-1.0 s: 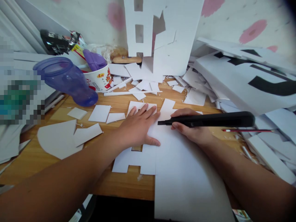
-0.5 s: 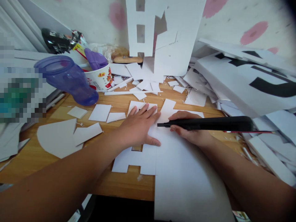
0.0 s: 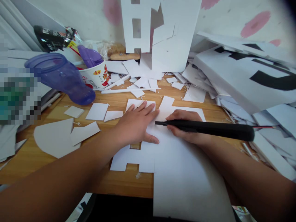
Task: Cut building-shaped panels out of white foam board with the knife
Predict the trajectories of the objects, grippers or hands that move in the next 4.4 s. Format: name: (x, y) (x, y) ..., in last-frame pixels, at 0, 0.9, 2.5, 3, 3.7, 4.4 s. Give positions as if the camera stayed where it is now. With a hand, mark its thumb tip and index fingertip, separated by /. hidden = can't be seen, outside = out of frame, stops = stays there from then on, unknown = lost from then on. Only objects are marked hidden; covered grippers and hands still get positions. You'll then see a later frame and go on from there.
black utility knife: (205, 128) (213, 131) hidden outside (212, 150) (210, 157)
white foam board with window cutouts and notched edge: (167, 155) (167, 155) (171, 148) (177, 148) (171, 148) (171, 148)
left hand: (158, 142)/(158, 111) (156, 142)/(158, 112) (146, 118)/(143, 104) (149, 127)/(151, 115) (153, 140)/(159, 125) (154, 140)/(159, 124)
right hand: (169, 128)/(167, 124) (177, 132)/(173, 126) unknown

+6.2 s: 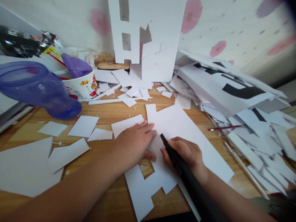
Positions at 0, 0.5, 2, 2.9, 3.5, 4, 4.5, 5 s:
black utility knife: (187, 178) (212, 116) (200, 118) (202, 122) (205, 122) (214, 136) (209, 138) (208, 150)
left hand: (155, 160)/(155, 133) (153, 159)/(155, 133) (152, 154)/(156, 134) (151, 154)/(155, 134) (152, 153)/(156, 134) (154, 153)/(159, 134) stops
right hand: (165, 149)/(167, 150) (177, 127)/(176, 121) (174, 129)/(169, 125) (174, 131)/(172, 130) (177, 129)/(175, 127) (174, 130)/(174, 126) (172, 133)/(171, 129) (172, 139)/(171, 135)

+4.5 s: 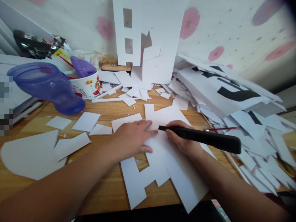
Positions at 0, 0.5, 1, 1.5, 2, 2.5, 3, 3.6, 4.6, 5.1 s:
black utility knife: (200, 136) (199, 147) (204, 149) (211, 150) (217, 153) (273, 162) (268, 171) (264, 181) (263, 180) (264, 171)
left hand: (150, 150)/(156, 133) (151, 149)/(156, 132) (149, 147)/(156, 132) (149, 147)/(156, 132) (149, 147)/(156, 131) (149, 147)/(154, 132) (150, 148)/(154, 134) (154, 158)/(159, 135) (154, 155)/(157, 143) (152, 152)/(154, 146)
right hand: (167, 131)/(166, 127) (167, 136)/(166, 133) (171, 140)/(170, 137) (176, 142)/(174, 138) (180, 144)/(178, 140) (233, 144)/(236, 139) unknown

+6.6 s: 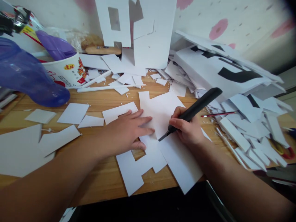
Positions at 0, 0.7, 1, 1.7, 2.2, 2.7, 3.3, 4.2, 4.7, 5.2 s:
black utility knife: (191, 113) (191, 110) (187, 108) (189, 107) (191, 107) (193, 106) (216, 101) (199, 103) (194, 105) (193, 106)
left hand: (145, 147)/(153, 132) (143, 145)/(154, 141) (144, 146)/(153, 141) (141, 145)/(153, 140) stops
right hand: (167, 120)/(174, 123) (166, 121)/(173, 122) (164, 120)/(171, 121) (166, 118)/(172, 120) (168, 117)/(174, 119) (172, 115)/(176, 116) (214, 94)/(210, 103) (177, 106)/(184, 112) (170, 111)/(179, 117) (170, 112)/(178, 117)

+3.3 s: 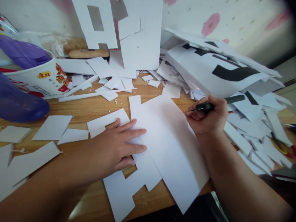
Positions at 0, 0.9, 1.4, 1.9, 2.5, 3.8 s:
black utility knife: (213, 105) (194, 108) (189, 110) (187, 111) (189, 111) (196, 118)
left hand: (134, 157)/(144, 151) (135, 156)/(144, 151) (135, 157)/(144, 150) (135, 158)/(144, 150) (133, 156)/(144, 150) (134, 167)/(148, 156)
right hand: (210, 97)/(206, 106) (170, 112)/(178, 118) (162, 118)/(173, 124) (162, 120)/(171, 124) (164, 118)/(173, 123) (167, 128)/(175, 130)

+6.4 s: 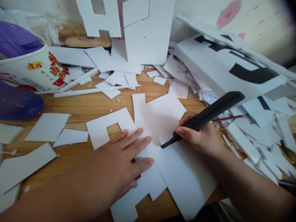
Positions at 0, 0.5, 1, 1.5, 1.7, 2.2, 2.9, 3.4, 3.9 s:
black utility knife: (203, 118) (203, 115) (205, 113) (206, 109) (206, 107) (206, 103) (204, 94) (203, 94) (225, 94)
left hand: (135, 173)/(151, 163) (136, 175)/(151, 165) (135, 172)/(150, 163) (138, 175)/(152, 163) (139, 177)/(150, 163) (140, 179)/(151, 163) (147, 190)/(154, 159) (141, 177)/(153, 161) (142, 173)/(153, 163)
right hand: (172, 130)/(180, 131) (174, 126)/(181, 129) (177, 121)/(183, 126) (178, 121)/(185, 123) (180, 117)/(186, 121) (182, 113)/(188, 116) (180, 111)/(186, 110) (183, 104)/(185, 106) (200, 97)/(204, 103)

